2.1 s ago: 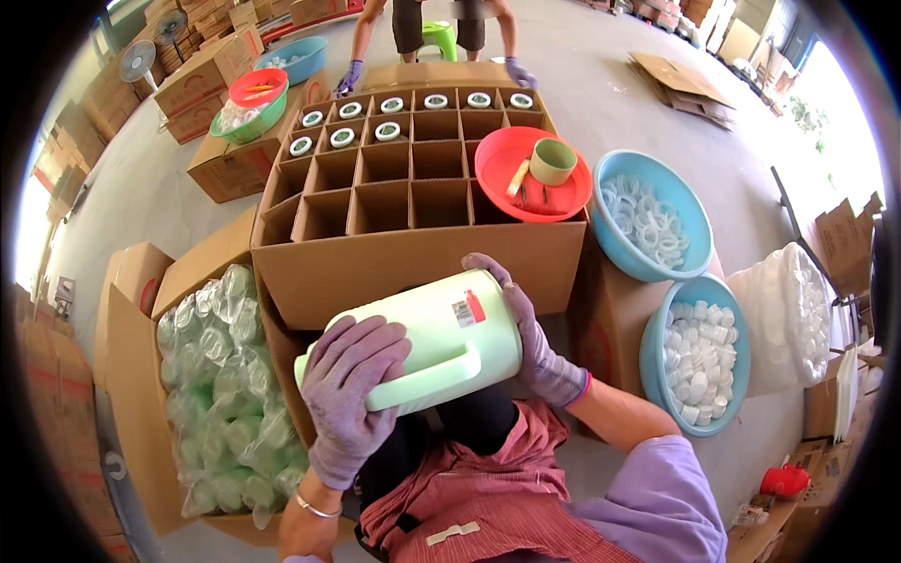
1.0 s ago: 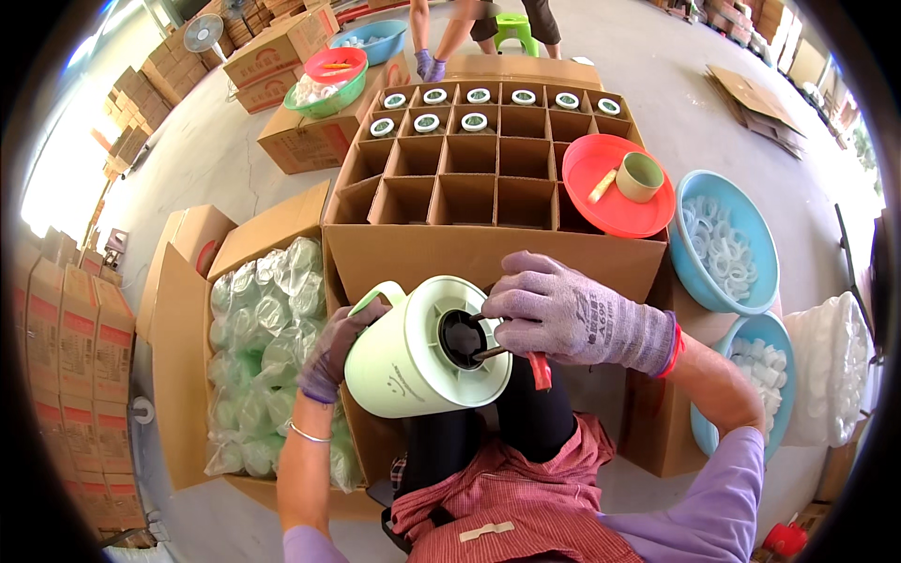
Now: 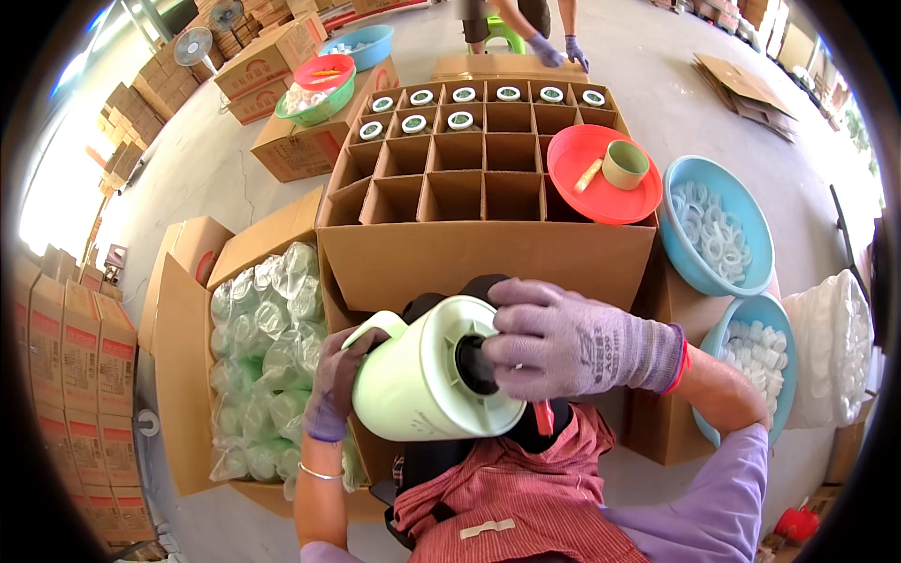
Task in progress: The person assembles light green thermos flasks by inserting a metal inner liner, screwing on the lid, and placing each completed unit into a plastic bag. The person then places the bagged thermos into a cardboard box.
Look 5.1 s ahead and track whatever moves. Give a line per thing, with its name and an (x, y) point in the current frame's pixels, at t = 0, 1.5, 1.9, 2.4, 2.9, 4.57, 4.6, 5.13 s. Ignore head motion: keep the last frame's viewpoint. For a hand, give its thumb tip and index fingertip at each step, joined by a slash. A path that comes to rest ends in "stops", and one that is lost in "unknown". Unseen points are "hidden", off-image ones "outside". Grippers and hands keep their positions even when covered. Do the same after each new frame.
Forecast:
light green thermos flask: (434, 373) (339, 348) (391, 336) (397, 331) (382, 321) (404, 310) (414, 324) (486, 433)
red-handled pronged wrench: (542, 411) (613, 203) stops
white stopper: hidden hidden (710, 309) (482, 321) (490, 301) hidden hidden hidden
light green cup lid: (625, 163) (625, 163) (625, 163) (625, 163) (625, 163) (522, 289) (510, 286) (467, 377)
left hand: (374, 330)/(387, 345) (331, 373)/(351, 366) (366, 391)/(381, 379) (384, 396)/(390, 376) (384, 385)/(392, 366) (409, 394)/(408, 374) (411, 390)/(409, 367) (345, 401)/(338, 376)
right hand: (523, 378)/(514, 373) (761, 327)/(769, 319) (703, 324)/(721, 293) (465, 338)/(502, 318) (447, 332)/(456, 255) (531, 301)/(518, 242) (523, 283)/(502, 247) (457, 361)/(437, 355)

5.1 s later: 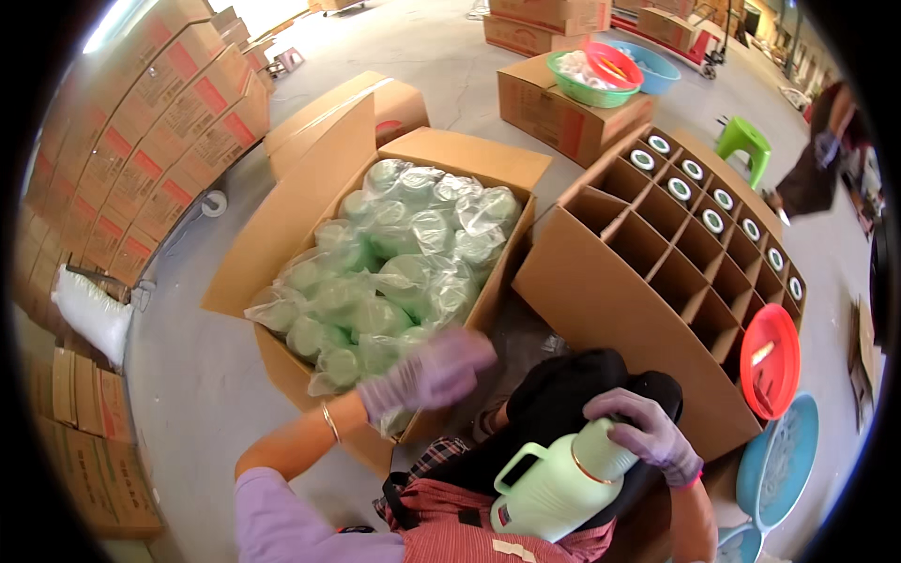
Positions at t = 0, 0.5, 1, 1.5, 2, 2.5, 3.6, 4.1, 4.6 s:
light green thermos flask: (556, 490) (558, 485) (558, 485) (558, 485) (558, 485) (558, 485) (495, 462) (330, 256) hidden
light green cup lid: (605, 448) (612, 436) (612, 436) (612, 436) (612, 436) (612, 436) (475, 410) hidden hidden
clear plastic bag: hidden (322, 245) (403, 173) (557, 208) (639, 307) (625, 323) (471, 441) (323, 257) hidden
left hand: (467, 375)/(484, 352) (345, 255)/(338, 245) (353, 127)/(351, 100) (567, 279)/(544, 229) (566, 321)/(576, 295) (576, 337)/(581, 325) (446, 466)/(461, 444) (343, 287)/(343, 278) (382, 298)/(378, 304)
right hand: (617, 433)/(600, 413) (647, 402)/(630, 384) (592, 334)/(608, 272) (617, 244)/(627, 244) (693, 359)/(696, 365) (680, 373)/(692, 366) (547, 546)/(547, 537) (479, 370)/(474, 348) (534, 362)/(536, 341)

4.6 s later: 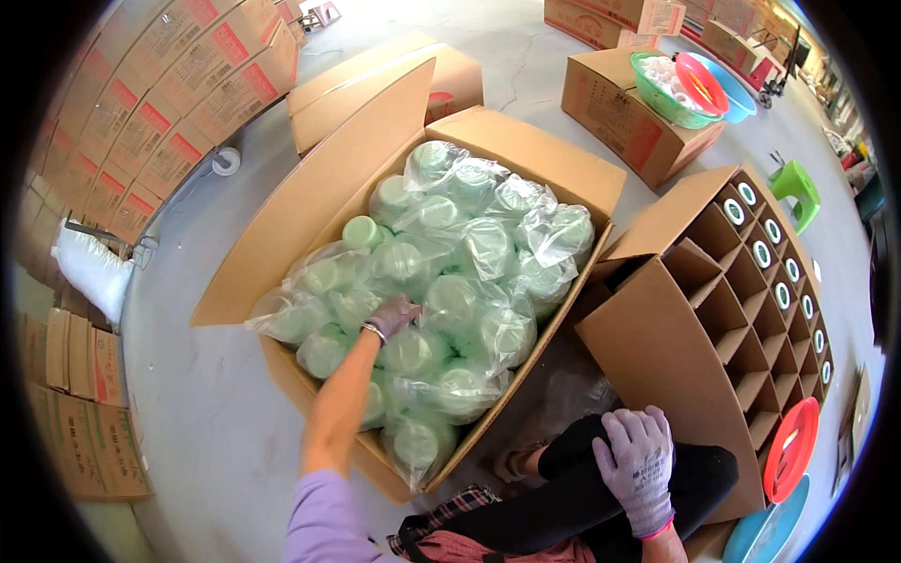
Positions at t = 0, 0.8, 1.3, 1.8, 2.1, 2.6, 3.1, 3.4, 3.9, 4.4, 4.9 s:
light green cup lid: (360, 232) (362, 228) (505, 280) (709, 393) (749, 441) (804, 469) stops
light green thermos flask: (377, 246) (377, 246) (377, 246) (352, 251) (352, 235) (431, 202) (713, 513) (707, 506) (711, 549) (730, 484) (712, 452)
knife with pale yellow handle: (789, 437) (789, 437) (789, 437) (789, 437) (789, 437) (789, 437) (799, 435) (806, 434) (783, 511) (734, 554) (708, 552)
left hand: (418, 308)/(412, 312) (381, 240)/(333, 233) (506, 313)/(476, 238) (366, 243)/(353, 242) (356, 221)/(344, 236) (338, 191)/(346, 176) (690, 537)/(745, 392) (697, 534)/(732, 393) outside/(751, 493) (673, 536)/(736, 520) (673, 517)/(736, 505)
right hand: (602, 442)/(611, 422) (603, 436)/(607, 416) (622, 380)/(620, 331) (719, 411)/(730, 390) (741, 453)/(745, 441) (792, 460)/(793, 453) (778, 420)/(785, 416) (786, 428)/(789, 422) (763, 519)/(782, 481) (714, 558)/(725, 537) (695, 553)/(705, 543)

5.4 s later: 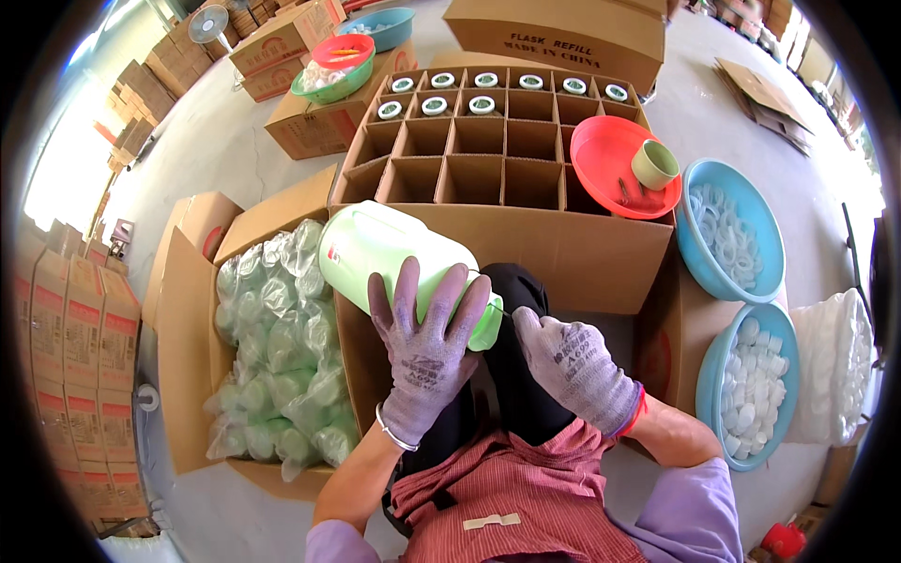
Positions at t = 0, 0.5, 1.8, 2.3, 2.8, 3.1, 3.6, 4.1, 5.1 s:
light green thermos flask: (403, 270) (406, 275) (401, 262) (413, 253) (426, 252) (429, 258) (419, 251) (416, 236) (467, 402)
knife with pale yellow handle: (510, 315) (531, 393) hidden (462, 323) hidden hidden hidden (627, 188) (627, 188)
left hand: (467, 338)/(483, 284) (466, 331)/(466, 301) (463, 321)/(432, 282) (455, 309)/(421, 270) (446, 295)/(416, 257) (448, 305)/(402, 261) (434, 303)/(364, 239) (351, 317)/(344, 275) (362, 365)/(392, 339)
right hand: (533, 339)/(532, 331) (494, 364)/(491, 387) (476, 361)/(485, 354) (440, 344)/(441, 320) (443, 345)/(436, 325) (444, 361)/(432, 338) (533, 285)/(533, 258) (551, 194)/(555, 161) (539, 351)/(538, 308)

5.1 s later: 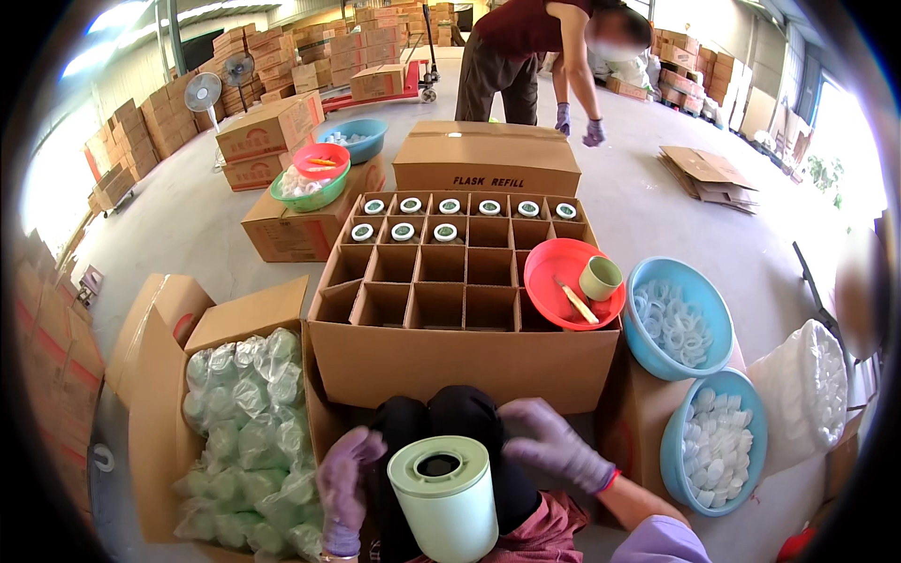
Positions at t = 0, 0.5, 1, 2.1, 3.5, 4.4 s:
light green thermos flask: (445, 497) (443, 494) (439, 495) (436, 463) (430, 528) (377, 492)
green base cap with black center: (438, 464) (424, 458) (388, 381) (469, 287) stops
silvery inner liner: (445, 232) (445, 232) (445, 232) (447, 236) (368, 495) (426, 479)
left hand: (349, 466)/(373, 445) (422, 498)/(425, 444) (336, 401)/(376, 377) (442, 426)/(452, 394) (372, 522)/(354, 474) (364, 511)/(355, 487)
right hand: (505, 451)/(501, 416) (456, 481)/(441, 433) (412, 413)/(389, 383) (445, 233)/(440, 225) (518, 557)/(508, 525) (418, 523)/(416, 444)

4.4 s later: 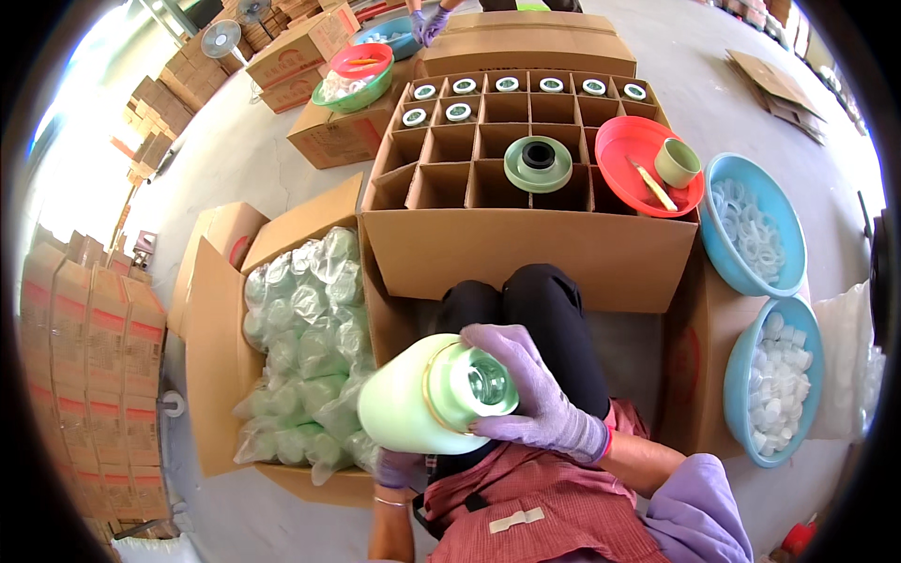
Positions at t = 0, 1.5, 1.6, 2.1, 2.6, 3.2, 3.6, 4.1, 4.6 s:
light green thermos flask: (434, 394) (484, 409) (484, 409) (484, 409) (497, 405) (549, 414) (553, 437) (575, 361) (587, 364)
green base cap with black center: (538, 163) (475, 243) (470, 265) (511, 290) (505, 367) (590, 390) (599, 417) (652, 364) (627, 350)
left hand: (422, 414)/(414, 388) (456, 292)/(480, 246) (406, 255)/(467, 240) (510, 371)/(522, 311) (490, 412)/(504, 362) (506, 392)/(510, 370) (518, 405)/(540, 405) (556, 387)/(562, 361) (526, 333)/(536, 321)
right hand: (472, 434)/(476, 337) (515, 246)/(483, 253) (497, 281)/(459, 263) (511, 290)/(489, 285) (505, 326)/(491, 313) (590, 420)/(628, 376) (604, 415)/(578, 380) (639, 299)/(606, 292) (640, 341)/(621, 289)

